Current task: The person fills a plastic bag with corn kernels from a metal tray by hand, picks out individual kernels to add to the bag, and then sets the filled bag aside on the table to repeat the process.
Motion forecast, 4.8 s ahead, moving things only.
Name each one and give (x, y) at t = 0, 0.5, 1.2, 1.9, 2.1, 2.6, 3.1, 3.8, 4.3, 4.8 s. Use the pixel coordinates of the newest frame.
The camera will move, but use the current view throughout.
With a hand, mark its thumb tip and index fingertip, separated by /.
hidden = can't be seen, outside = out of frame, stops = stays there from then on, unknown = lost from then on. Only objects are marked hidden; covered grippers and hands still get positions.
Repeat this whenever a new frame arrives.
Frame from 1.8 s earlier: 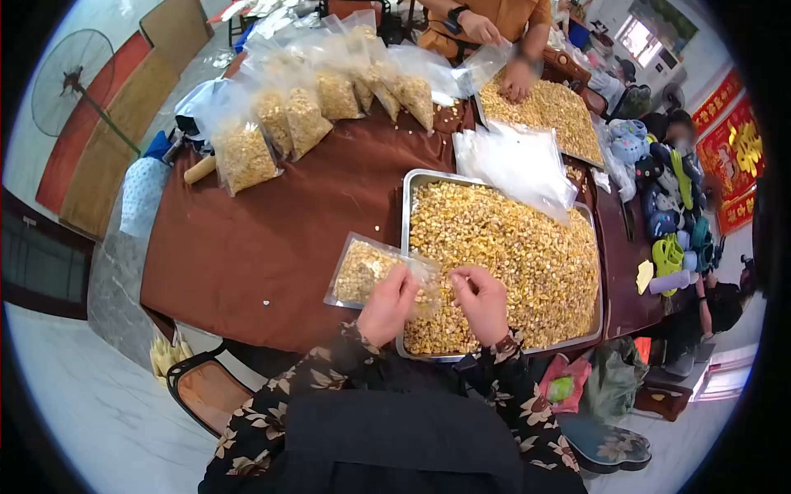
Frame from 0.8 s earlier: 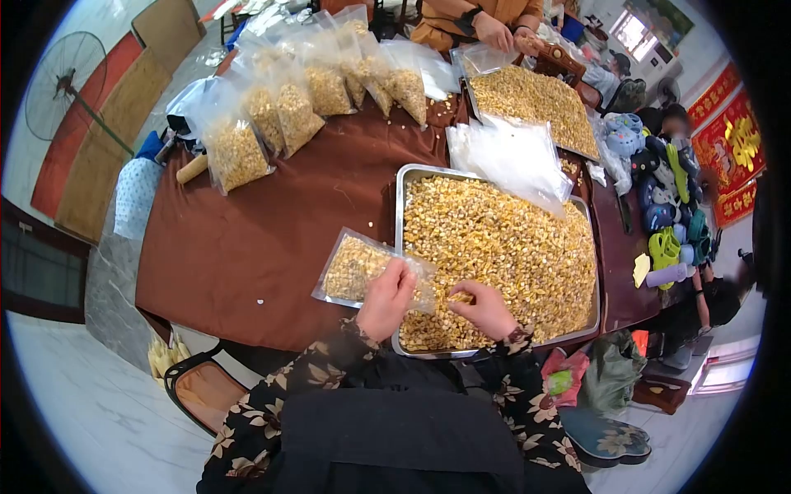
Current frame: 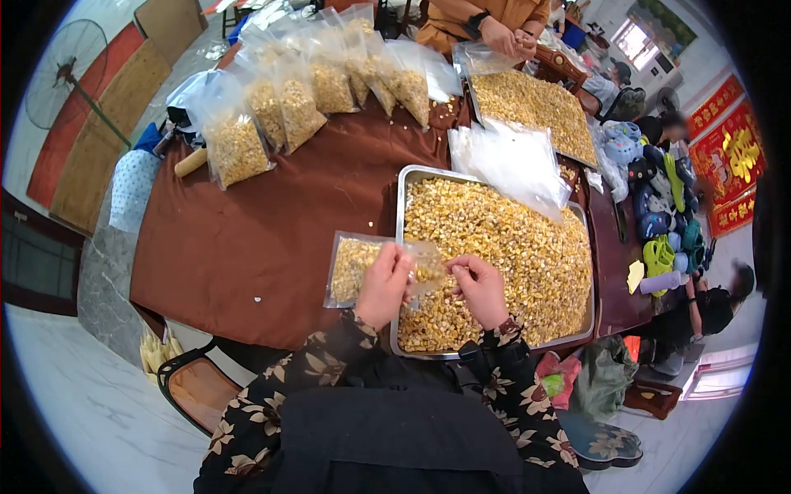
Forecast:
left hand: (408, 257)/(407, 266) (415, 271)/(410, 270) (425, 297)/(421, 258) (427, 292)/(432, 273) (426, 293)/(430, 281) (431, 296)/(435, 268) (429, 300)/(431, 256) (430, 302)/(431, 255) (433, 302)/(432, 258) (410, 285)/(429, 253)
right hand: (452, 271)/(447, 267) (425, 338)/(430, 314) (446, 288)/(443, 283) (409, 325)/(408, 305) (408, 338)/(400, 319) (443, 310)/(444, 297) (443, 287)/(440, 271) (420, 332)/(412, 316) (439, 291)/(434, 272) (470, 287)/(466, 278)

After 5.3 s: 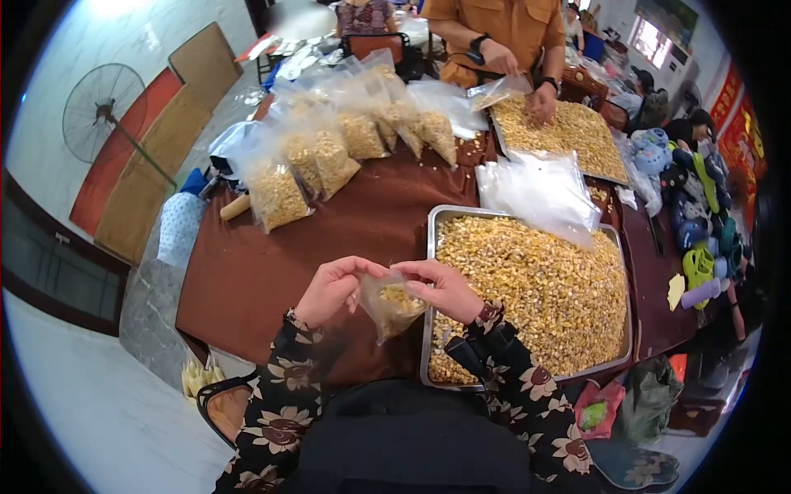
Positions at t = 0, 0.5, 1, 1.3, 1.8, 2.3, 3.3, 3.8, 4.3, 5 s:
clear plastic bag full of corn kernels: (393, 304) (390, 292) (388, 279) (390, 277) (390, 273) (386, 271) (309, 185) stops
left hand: (355, 284)/(380, 274) (375, 305)/(364, 296) (345, 282)/(344, 279) (361, 286)/(359, 280) (357, 278)/(357, 270) (341, 267)/(348, 265) (280, 172)/(286, 175) (322, 213)/(320, 213) (403, 268)/(406, 254) (500, 220)/(492, 216)
right hand: (411, 281)/(399, 267) (411, 265)/(410, 265) (420, 255)/(420, 254) (422, 256)/(421, 258) (424, 250)/(424, 248) (418, 260)/(416, 265) (434, 280)/(427, 281) (445, 306)/(437, 305) (471, 322)/(464, 320) (517, 348)/(512, 347)

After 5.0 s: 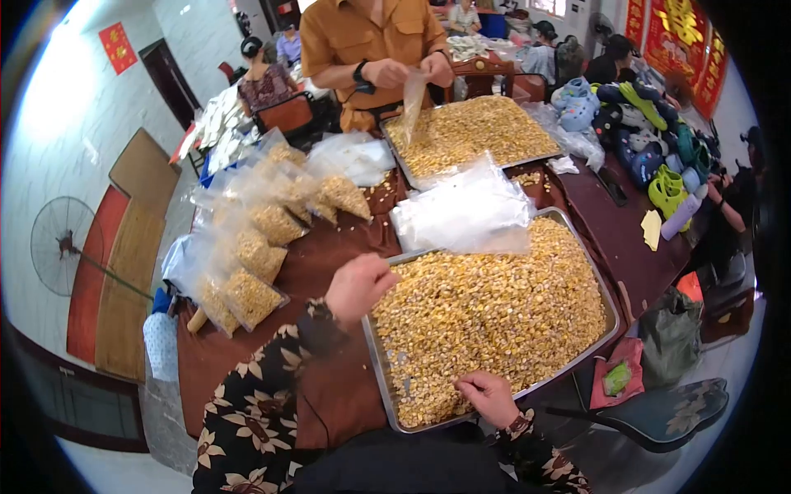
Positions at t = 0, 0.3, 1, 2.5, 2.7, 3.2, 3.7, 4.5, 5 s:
clear plastic bag: hidden hidden (470, 205) (306, 390) (304, 384) (305, 369) (319, 376) (209, 430) (315, 386)
left hand: (394, 278)/(386, 276) (449, 237)/(442, 231) (484, 243)/(489, 240) (335, 395)/(338, 384) (335, 389)/(339, 389) (304, 386)/(305, 380) (307, 387)/(307, 369) (212, 448)/(205, 422) (334, 396)/(333, 363)
right hand: (462, 385)/(459, 384) (477, 385)/(475, 392) (486, 377)/(481, 385) (326, 389)/(326, 386) (332, 379)/(328, 381) (348, 367)/(345, 373) (351, 374)/(355, 375) (246, 439)/(225, 426) (369, 382)/(357, 374)

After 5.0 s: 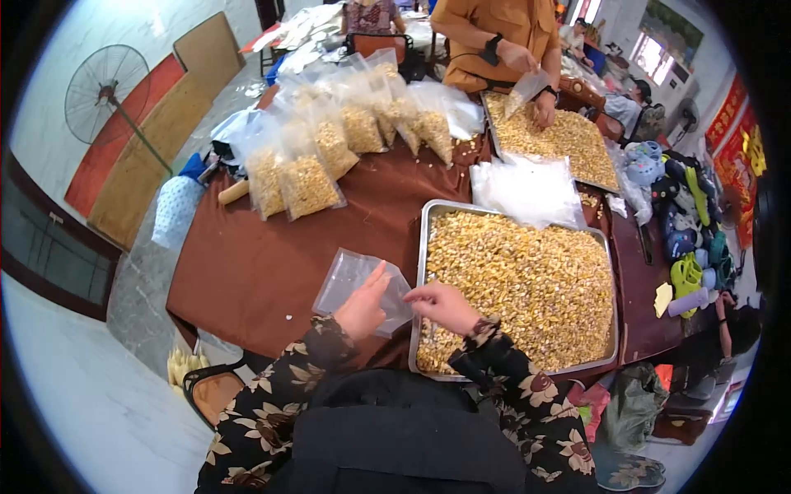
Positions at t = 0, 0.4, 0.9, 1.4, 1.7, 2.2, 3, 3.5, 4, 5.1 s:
clear plastic bag: (361, 291) (360, 284) (367, 288) (388, 296) (391, 300) (390, 303) (390, 294) (395, 294) (395, 296) (394, 303)
left hand: (376, 308)/(390, 274) (381, 300)/(394, 272) (390, 309)/(402, 278) (416, 322)/(428, 287) (394, 324)/(414, 295) (416, 327)/(428, 290) (433, 329)/(436, 289) (442, 330)/(447, 287) (439, 331)/(446, 286) (432, 323)/(431, 281)
right hand: (420, 304)/(410, 294) (443, 224)/(443, 218) (444, 305)/(441, 292) (437, 321)/(438, 307) (437, 315)/(427, 302) (440, 322)/(434, 311) (467, 304)/(467, 303) (440, 311)/(436, 308) (464, 325)/(468, 300) (460, 338)/(462, 311)

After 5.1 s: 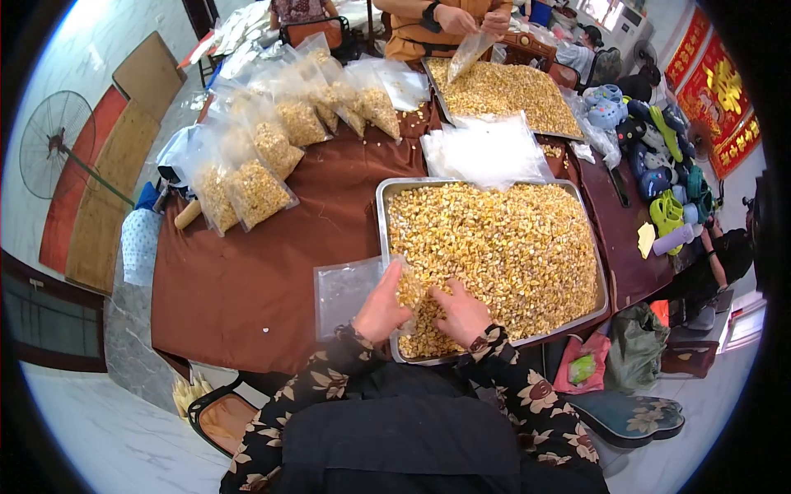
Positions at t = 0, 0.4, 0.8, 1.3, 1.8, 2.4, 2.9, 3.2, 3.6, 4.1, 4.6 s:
clear plastic bag: (362, 298) (361, 296) (361, 296) (358, 295) (359, 297) (341, 294) (355, 296) (355, 290) (354, 289) (354, 291) (361, 291)
left hand: (405, 311)/(396, 267) (408, 309)/(399, 263) (400, 309)/(396, 260) (401, 307)/(393, 259) (402, 307)/(397, 257) (372, 306)/(362, 256) (393, 314)/(388, 266) (406, 311)/(404, 265) (408, 314)/(406, 267) (408, 313)/(400, 262) (404, 306)/(397, 256)
right hand: (439, 319)/(436, 292) (437, 293)/(436, 289) (423, 287)/(422, 273) (427, 309)/(421, 291) (410, 294)/(406, 290) (401, 284)/(400, 272) (418, 290)/(418, 281) (439, 306)/(443, 285) (438, 296)/(438, 287) (408, 292)/(407, 278) (426, 311)/(422, 292)

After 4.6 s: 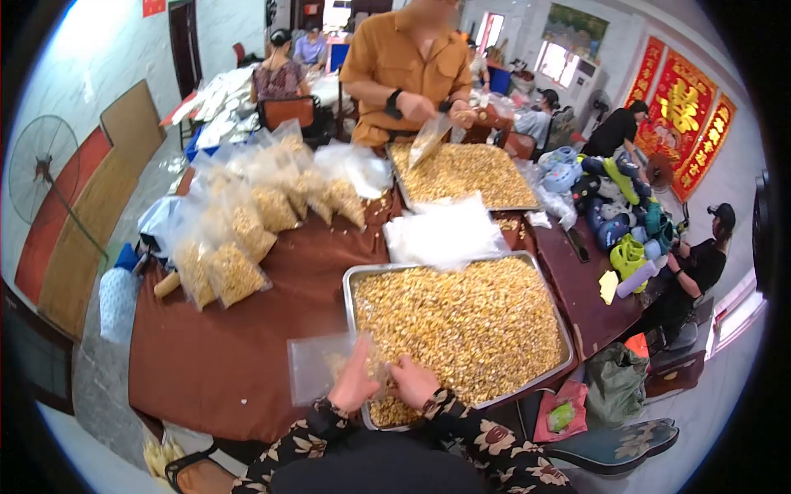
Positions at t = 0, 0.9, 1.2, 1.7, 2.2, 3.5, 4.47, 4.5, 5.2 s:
left hand: (373, 380)/(364, 336) (375, 384)/(362, 337) (365, 384)/(353, 339) (359, 383)/(344, 337) (369, 377)/(356, 334) (369, 380)/(360, 336) (357, 378)/(350, 336) (357, 379)/(351, 336) (367, 384)/(360, 341)
right hand: (393, 383)/(389, 367) (377, 376)/(372, 366) (376, 361)/(374, 355) (373, 384)/(371, 373) (386, 361)/(386, 361) (377, 361)/(375, 357) (388, 380)/(386, 372) (389, 378)/(387, 370) (386, 356)/(384, 352)

